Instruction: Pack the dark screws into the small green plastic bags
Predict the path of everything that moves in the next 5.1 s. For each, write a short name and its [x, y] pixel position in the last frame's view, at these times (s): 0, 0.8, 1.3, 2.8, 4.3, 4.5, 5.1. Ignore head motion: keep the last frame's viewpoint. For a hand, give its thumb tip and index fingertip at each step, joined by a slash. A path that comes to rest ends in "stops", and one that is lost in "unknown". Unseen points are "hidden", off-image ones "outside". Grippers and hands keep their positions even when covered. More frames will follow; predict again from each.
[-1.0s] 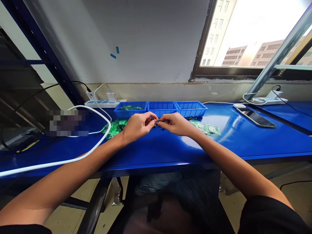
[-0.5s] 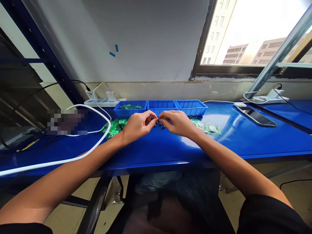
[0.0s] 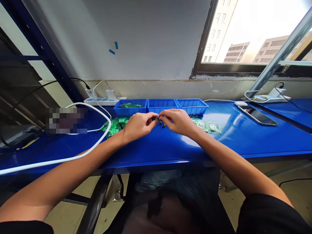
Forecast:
left hand: [158, 121]/[159, 117] [158, 119]/[157, 121] [157, 120]/[158, 121] [155, 119]/[156, 121] [156, 122]/[157, 124] [156, 122]/[158, 124] [159, 123]/[159, 122]

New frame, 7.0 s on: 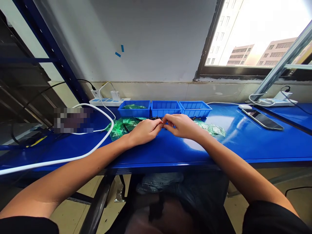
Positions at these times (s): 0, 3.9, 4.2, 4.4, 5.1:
right hand: [164, 126]/[164, 125] [164, 128]/[163, 127] [162, 126]/[163, 125] [162, 117]/[163, 117] [163, 117]/[161, 117]

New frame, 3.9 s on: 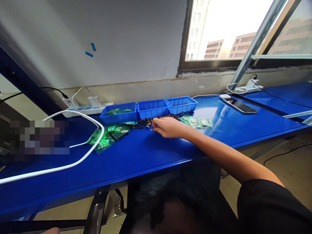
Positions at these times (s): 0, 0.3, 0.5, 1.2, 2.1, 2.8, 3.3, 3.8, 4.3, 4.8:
small dark screw: [153, 129] [152, 127] [151, 121] stops
right hand: [154, 129]/[154, 128] [152, 127]/[153, 126] [151, 118]/[151, 118] stops

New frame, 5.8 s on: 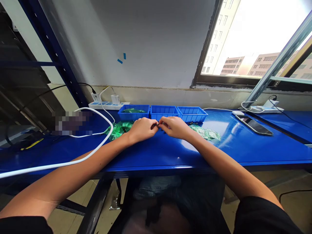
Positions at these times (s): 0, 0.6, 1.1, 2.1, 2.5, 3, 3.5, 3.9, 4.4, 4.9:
left hand: [157, 127]/[156, 130] [157, 127]/[154, 132] [157, 129]/[155, 133] [156, 133]/[155, 136] [158, 134]/[157, 134] [158, 132]/[157, 134] stops

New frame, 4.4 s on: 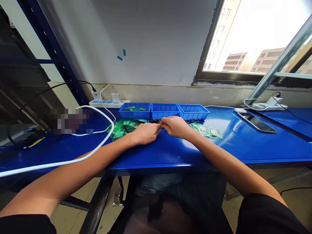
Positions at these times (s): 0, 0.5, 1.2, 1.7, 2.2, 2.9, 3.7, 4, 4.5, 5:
left hand: [160, 129]/[157, 133] [160, 129]/[157, 133] [160, 129]/[156, 133] [162, 126]/[159, 131] [163, 126]/[160, 130] [163, 124]/[159, 129] [160, 125]/[158, 128] [159, 123]/[157, 128] [161, 125]/[157, 128] [159, 125]/[158, 123]

